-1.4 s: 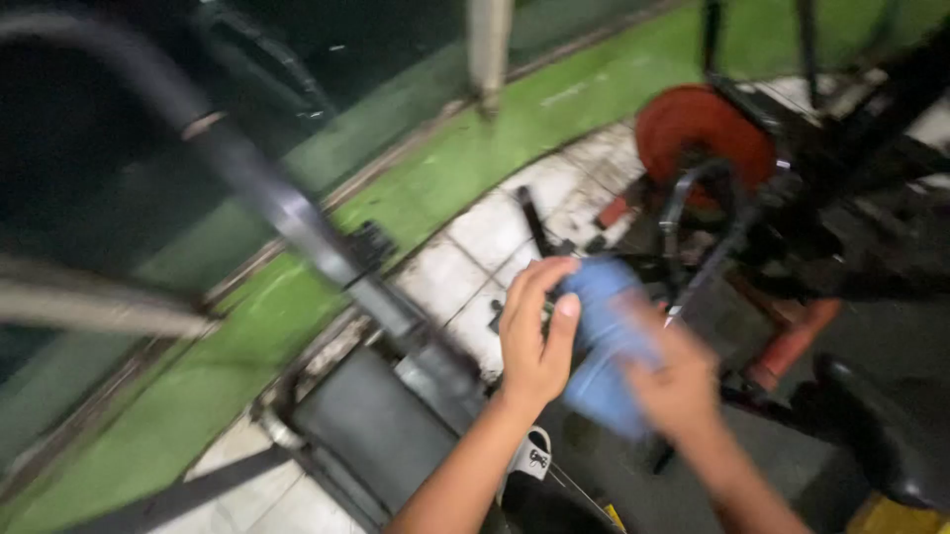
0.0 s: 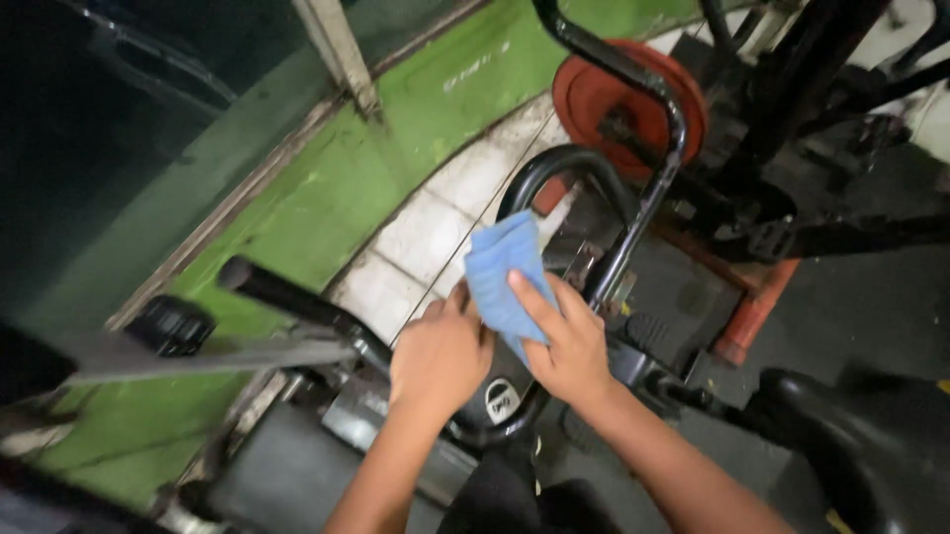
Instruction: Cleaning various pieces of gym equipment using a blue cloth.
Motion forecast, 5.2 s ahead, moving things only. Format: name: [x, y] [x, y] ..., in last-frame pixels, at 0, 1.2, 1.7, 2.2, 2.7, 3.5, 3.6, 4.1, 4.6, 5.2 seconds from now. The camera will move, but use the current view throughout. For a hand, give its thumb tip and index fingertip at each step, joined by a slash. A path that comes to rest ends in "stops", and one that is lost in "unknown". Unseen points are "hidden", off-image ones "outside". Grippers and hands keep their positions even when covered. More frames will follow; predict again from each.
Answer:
blue cloth: [508, 274] [521, 368] outside [911, 342] outside outside outside outside [882, 337] [846, 295]
left hand: [487, 327]/[472, 295] [530, 383]/[438, 261] [796, 425]/[737, 346] [801, 387]/[803, 345] [794, 346]/[791, 316] [930, 509]/[844, 441] [908, 521]/[858, 450] outside/[900, 438] [901, 460]/[855, 406] [824, 409]/[772, 389]
right hand: [530, 321]/[518, 268] [557, 428]/[519, 374] outside [864, 358]/[874, 312] [903, 393]/[898, 337] outside outside outside [835, 376]/[813, 307] [842, 326]/[790, 281]

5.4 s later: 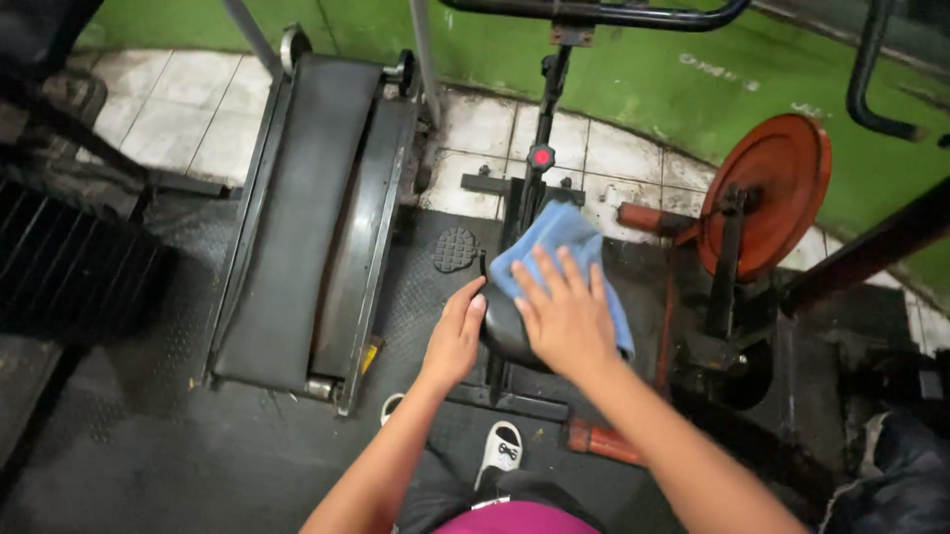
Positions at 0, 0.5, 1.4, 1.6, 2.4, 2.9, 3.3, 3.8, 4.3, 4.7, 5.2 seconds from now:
blue cloth: [561, 267] [459, 372] [63, 452] [22, 432] outside outside outside outside outside outside outside
left hand: [478, 299]/[480, 279] [395, 327]/[422, 310] outside/[8, 408] outside outside outside outside outside outside outside outside
right hand: [520, 302]/[518, 263] [455, 338]/[449, 313] [74, 431]/[99, 419] [32, 406]/[62, 385] outside outside outside outside outside outside outside

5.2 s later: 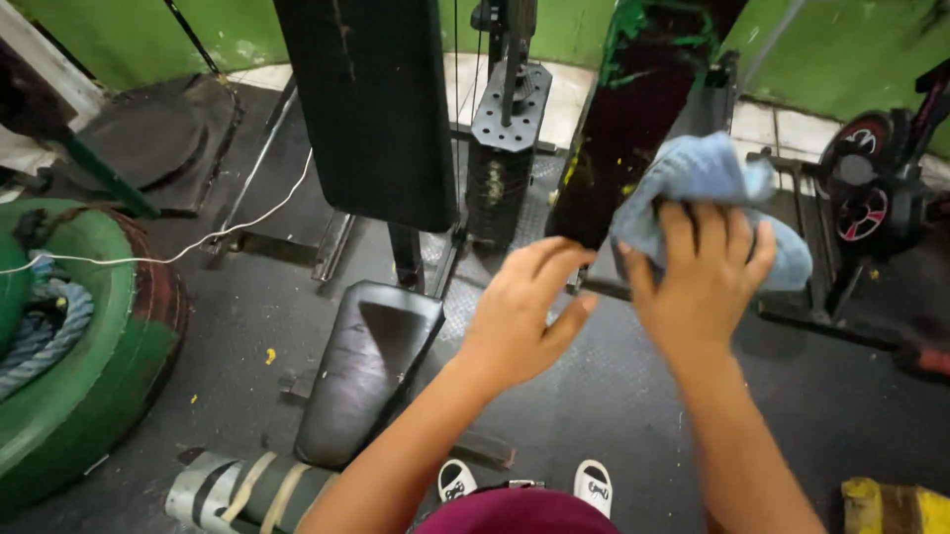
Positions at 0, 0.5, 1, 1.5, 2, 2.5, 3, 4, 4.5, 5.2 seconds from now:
blue cloth: [710, 200] [693, 195] [566, 361] [376, 413] [341, 372] [370, 330] [376, 298] [270, 272] [166, 168] [199, 164]
left hand: [588, 298]/[583, 255] [485, 342]/[485, 314] [409, 380]/[408, 352] [262, 444]/[266, 422] [264, 414]/[277, 386] [369, 368]/[359, 324] [376, 330]/[364, 291] [53, 147]/[39, 118] [48, 90]/[54, 87] [63, 96]/[69, 92]
right hand: [625, 245]/[671, 206] [673, 222]/[703, 201] [592, 362]/[561, 315] [389, 371]/[368, 387] [320, 390]/[351, 373] [348, 358]/[357, 328] [359, 326]/[367, 299] [270, 279]/[289, 262] [134, 165]/[180, 122] [162, 173]/[204, 141]

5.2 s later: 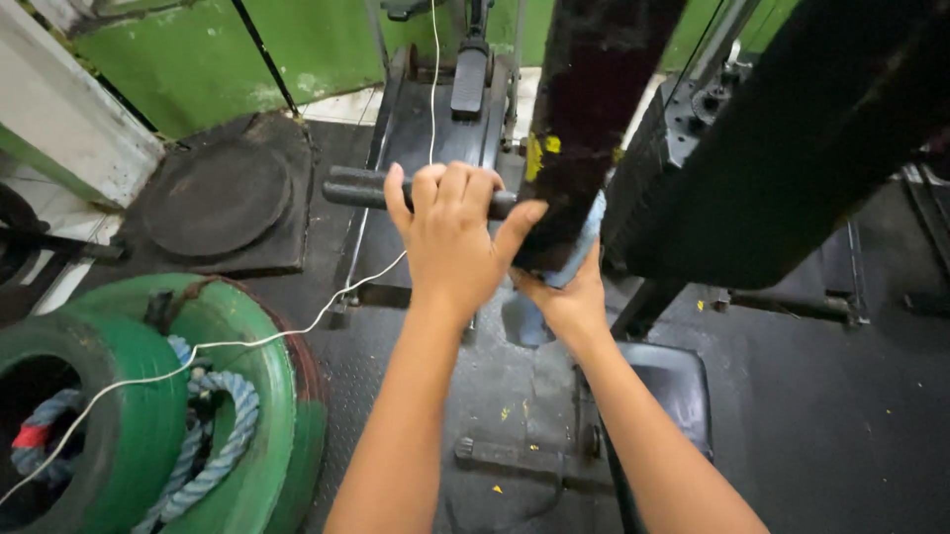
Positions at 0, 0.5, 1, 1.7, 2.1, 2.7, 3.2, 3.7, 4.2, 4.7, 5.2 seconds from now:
blue cloth: [572, 255] [591, 281] [566, 239] [478, 213] [468, 167] outside outside outside outside outside outside
left hand: [541, 206]/[495, 192] [541, 198]/[494, 178] [502, 210]/[499, 171] [457, 200]/[425, 171] [442, 203]/[405, 164] [542, 476]/[542, 421] outside outside outside outside outside
right hand: [516, 272]/[570, 223] [573, 296]/[604, 265] [538, 278]/[523, 230] [456, 261]/[441, 212] [438, 242]/[412, 168] [666, 486]/[615, 494] outside outside outside outside outside

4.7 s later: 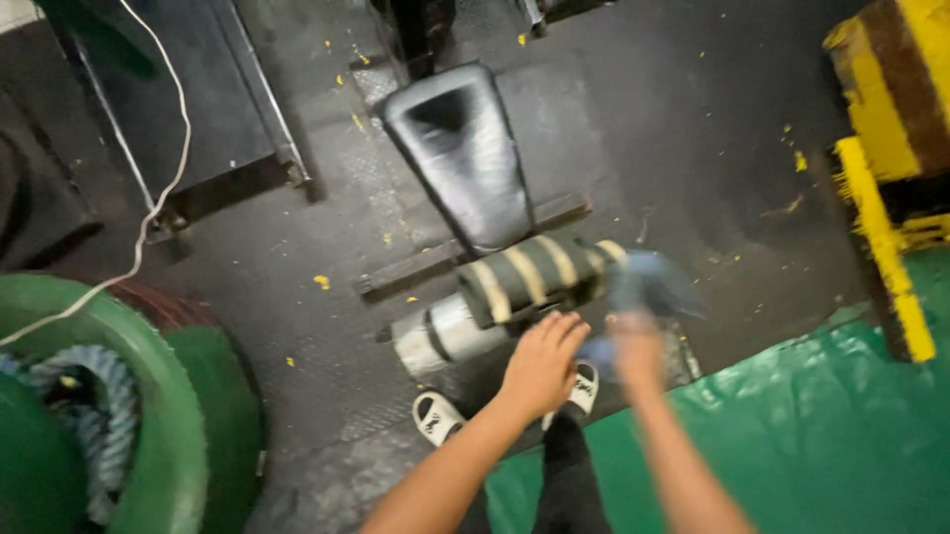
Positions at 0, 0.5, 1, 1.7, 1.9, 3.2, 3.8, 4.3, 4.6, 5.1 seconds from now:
blue cloth: [641, 301] [612, 271] [633, 239] [555, 368] [467, 382] outside outside hidden outside outside
left hand: [570, 368]/[581, 327] [586, 311]/[584, 272] [588, 305]/[591, 258] [528, 324]/[529, 325] [425, 381]/[414, 340] outside outside unknown
right hand: [613, 321]/[620, 330] [625, 283]/[634, 270] [620, 257]/[627, 236] [569, 331]/[543, 333] [493, 333]/[471, 336] outside outside outside outside outside

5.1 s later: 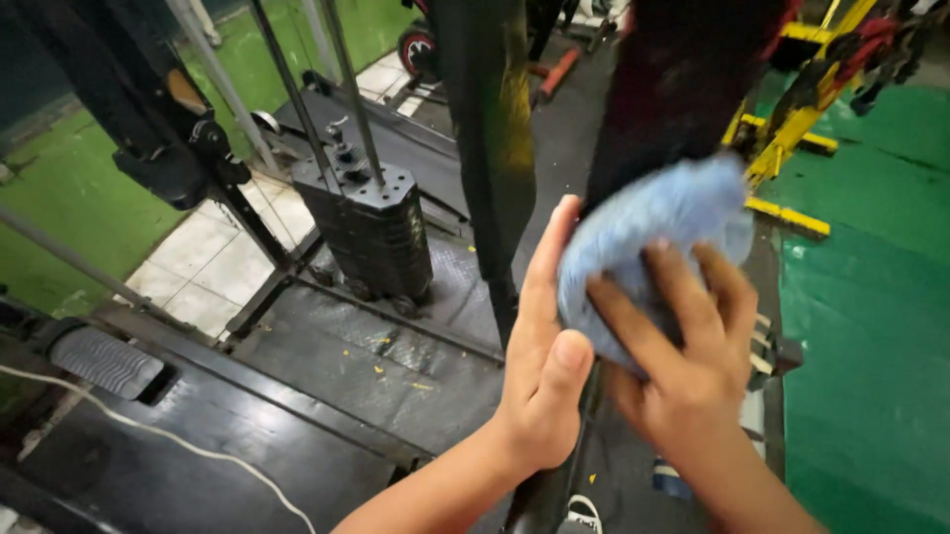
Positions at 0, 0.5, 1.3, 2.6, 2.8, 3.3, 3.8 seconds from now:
blue cloth: [653, 245] [693, 126] [560, 166] outside outside [355, 265] [180, 492]
left hand: [572, 339]/[558, 219] [608, 264]/[598, 143] [569, 305]/[469, 163] [380, 51]/outside unknown
right hand: [612, 341]/[601, 287] [647, 178]/[703, 85] [533, 269]/[525, 215] outside outside [426, 338]/[361, 313] outside

